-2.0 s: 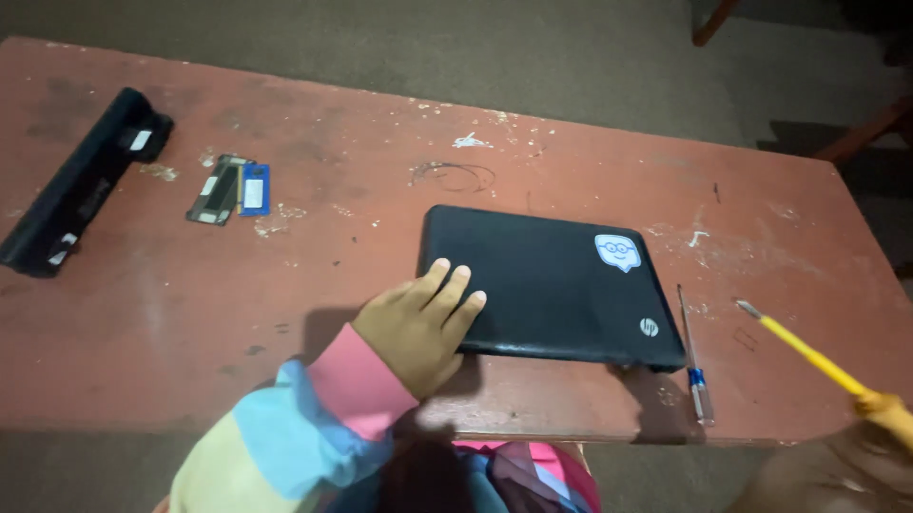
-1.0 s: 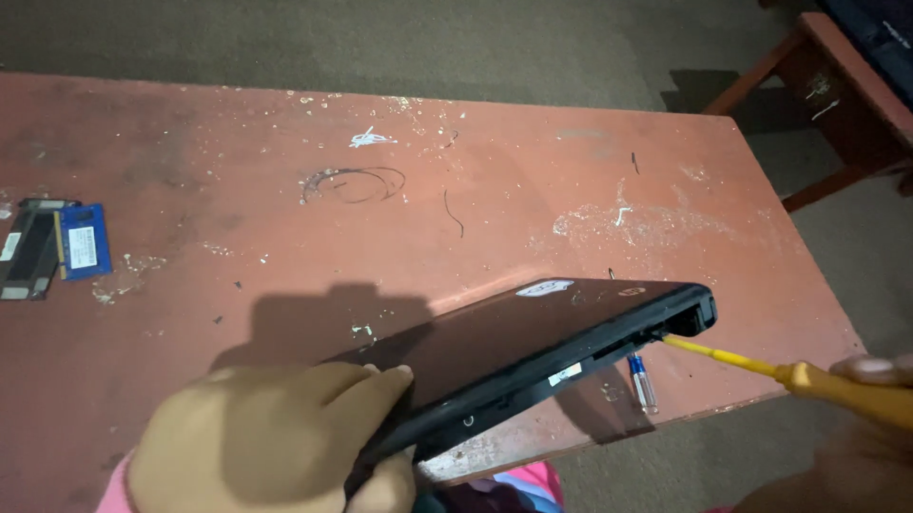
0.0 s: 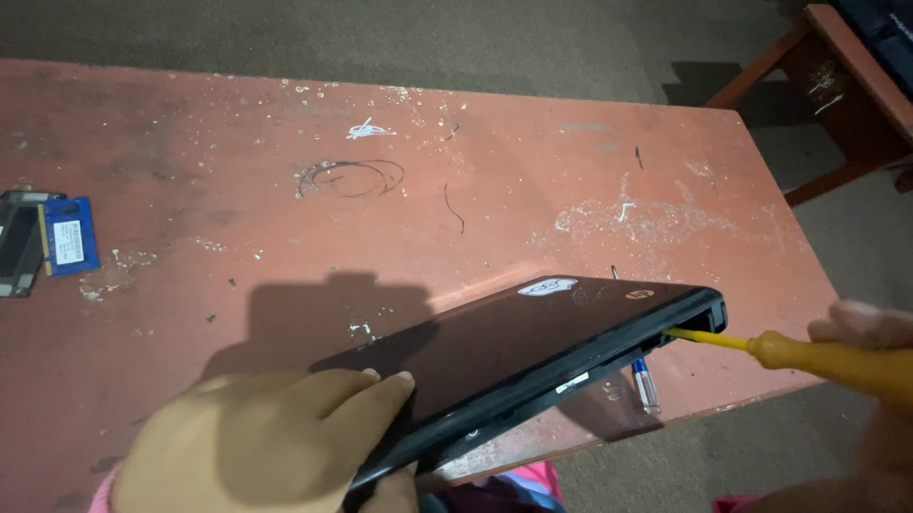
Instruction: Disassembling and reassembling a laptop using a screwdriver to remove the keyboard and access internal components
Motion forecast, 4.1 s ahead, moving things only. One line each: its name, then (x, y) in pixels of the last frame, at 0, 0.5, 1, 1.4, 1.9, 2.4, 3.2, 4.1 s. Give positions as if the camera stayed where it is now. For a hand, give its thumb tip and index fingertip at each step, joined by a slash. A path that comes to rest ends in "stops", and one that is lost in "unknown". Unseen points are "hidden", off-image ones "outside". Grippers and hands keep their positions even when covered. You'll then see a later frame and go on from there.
left hand: (397, 470)/(391, 404) (400, 465)/(393, 411) (406, 464)/(407, 383) (397, 463)/(410, 379) (391, 461)/(399, 403) (396, 460)/(410, 383) (405, 450)/(415, 375) (408, 459)/(413, 371)
right hand: (745, 493)/(842, 335) (843, 409)/(832, 323) (896, 406)/(908, 341) outside/(905, 345) (900, 411)/(881, 346) outside/(840, 360) (897, 380)/(903, 329) unknown

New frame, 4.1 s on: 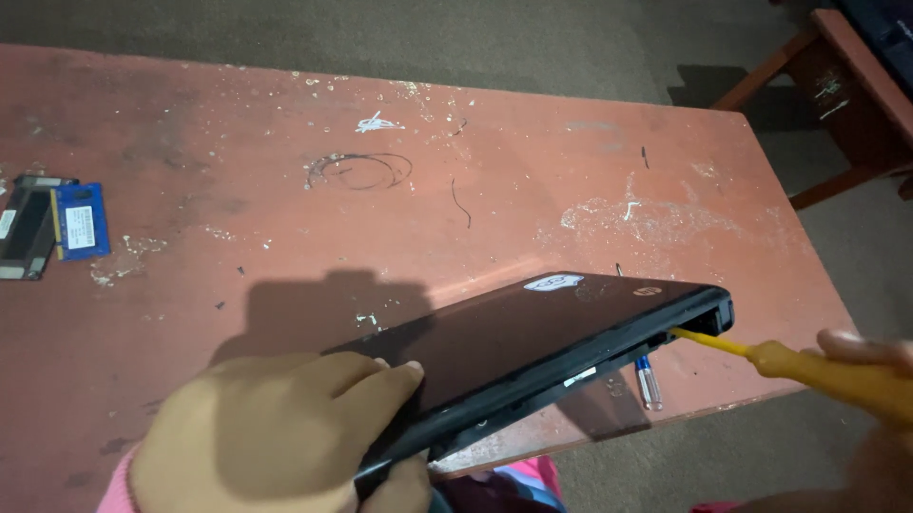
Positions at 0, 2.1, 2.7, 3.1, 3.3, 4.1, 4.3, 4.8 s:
black HP laptop: (516, 353) (497, 309) (448, 295) (434, 297) stops
yellow screwdriver with red cap: hidden hidden (577, 262) (679, 292) (741, 311) (663, 298) stops
blue RAM module: (80, 221) (80, 221) (80, 221) (80, 221) (93, 215) (231, 228) (442, 290) (484, 330)
left hand: (410, 458)/(417, 370) (357, 241)/(366, 261) (358, 253)/(292, 251) (268, 251)/(209, 251) (123, 240)/(23, 232) (205, 246)/(203, 235) (420, 296)/(411, 283) (472, 328)/(476, 315)

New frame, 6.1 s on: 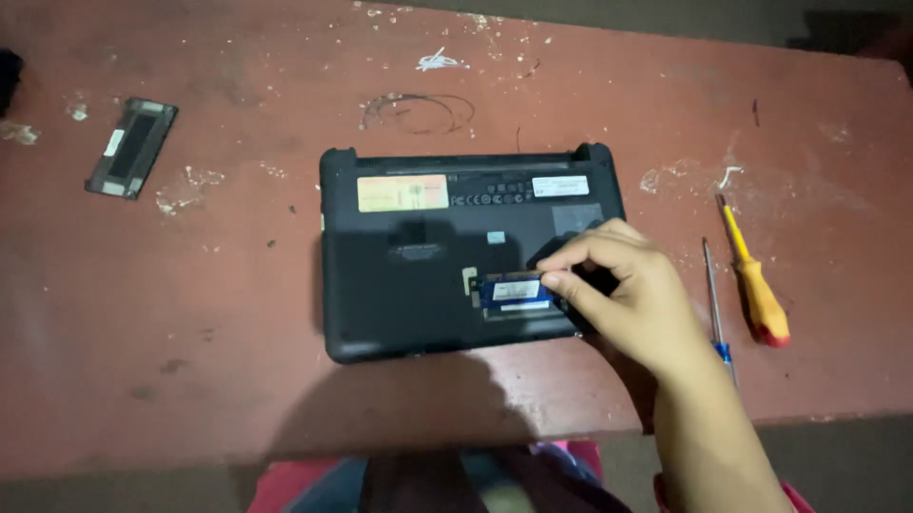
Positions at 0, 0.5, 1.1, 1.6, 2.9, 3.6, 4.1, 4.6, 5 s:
blue RAM module: (515, 289) (523, 282) (518, 281) (525, 288) (501, 292) (516, 311) hidden hidden hidden
black memory compartment cover: (133, 148) (133, 148) (133, 148) (133, 148) (133, 148) (142, 140) (556, 292) (543, 298) (526, 298)
left hand: (492, 251)/(492, 230) (485, 286)/(482, 262) (482, 283)/(498, 283) (463, 269)/(481, 262) (499, 316)/(483, 289) (125, 177)/(105, 196) (503, 300)/(514, 288) (503, 304)/(503, 290) (485, 296)/(483, 284)
right hand: (553, 278)/(549, 274) (555, 271)/(550, 262) (556, 277)/(532, 275) (538, 277)/(535, 265) (514, 337)/(525, 283) (551, 345)/(553, 310) (569, 301)/(570, 247) (569, 287)/(571, 276) (562, 282)/(565, 271)

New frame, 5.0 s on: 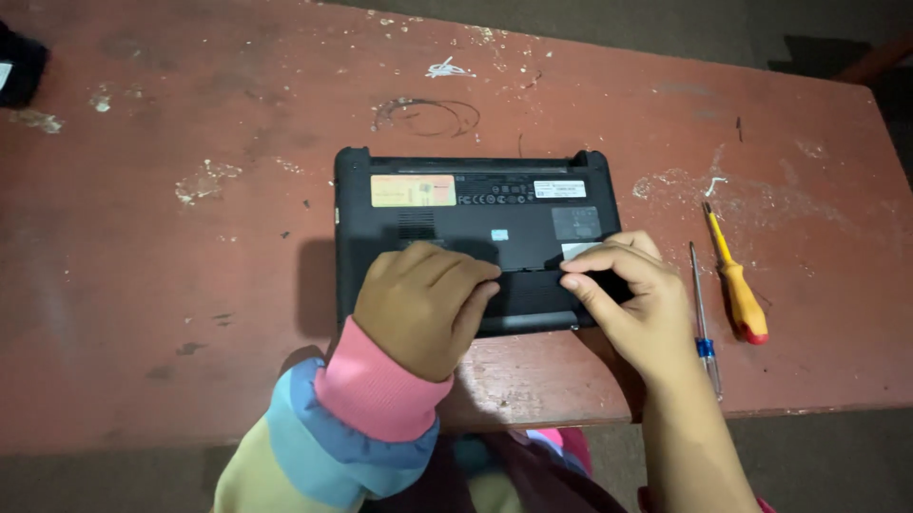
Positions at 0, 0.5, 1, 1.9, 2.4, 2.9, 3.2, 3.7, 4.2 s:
yellow screwdriver with red cap: (733, 275) (733, 275) (733, 275) (732, 257) (684, 240) (670, 285) (669, 248) (663, 225) (661, 228)
left hand: (494, 285)/(492, 274) (483, 272)/(486, 274) (530, 318)/(490, 268) (579, 408)/(567, 300) (583, 403)/(562, 295) (585, 402)/(562, 292) (577, 403)/(563, 295) (580, 404)/(562, 297) (582, 409)/(562, 295)
right hand: (563, 274)/(567, 264) (567, 295)/(559, 264) (513, 346)/(549, 267) (808, 250)/(828, 220) (731, 227)/(745, 194) (705, 303)/(725, 278) (715, 259)/(702, 208) (712, 213)/(666, 180) (703, 211)/(665, 169)

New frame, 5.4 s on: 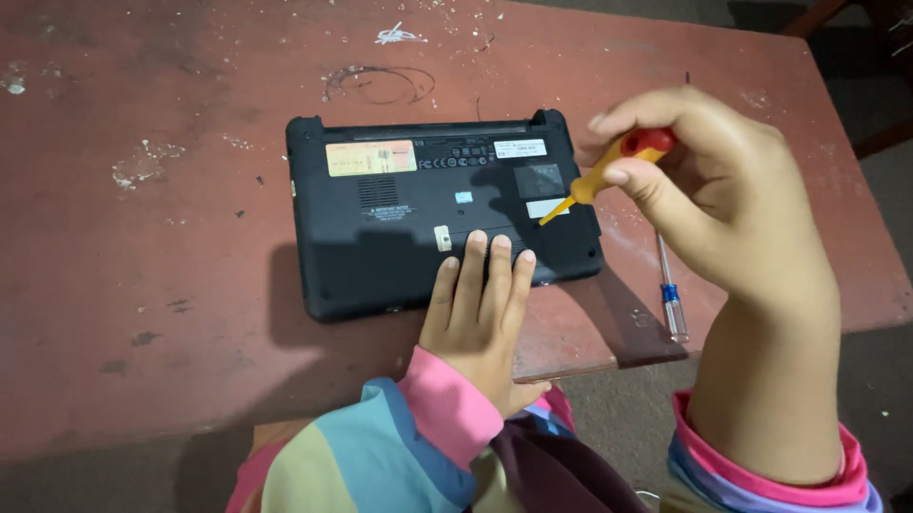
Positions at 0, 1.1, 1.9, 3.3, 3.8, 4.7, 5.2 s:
yellow screwdriver with red cap: (605, 174) (598, 161) (526, 173) (455, 184) (449, 181) (455, 189) (456, 187)
left hand: (548, 389)/(527, 256) (553, 370)/(521, 249) (534, 386)/(496, 262) (512, 322)/(487, 263) (508, 318)/(487, 262) (527, 361)/(487, 263) (505, 322)/(491, 265)
right hand: (607, 162)/(601, 133) (613, 147)/(616, 116) (535, 157)/(573, 119) (444, 152)/(445, 137) (462, 141)/(437, 124) (420, 172)/(450, 154) (424, 167)/(453, 162)

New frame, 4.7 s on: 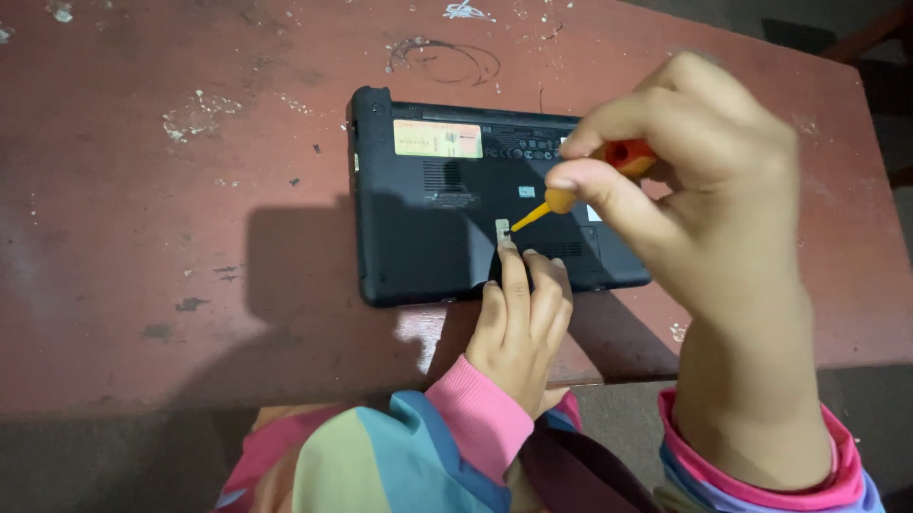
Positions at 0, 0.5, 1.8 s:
left hand: (572, 364)/(549, 261) (561, 323)/(553, 263) (578, 370)/(551, 261)
right hand: (549, 163)/(579, 147) (556, 158)/(579, 155) (629, 151)/(587, 107)

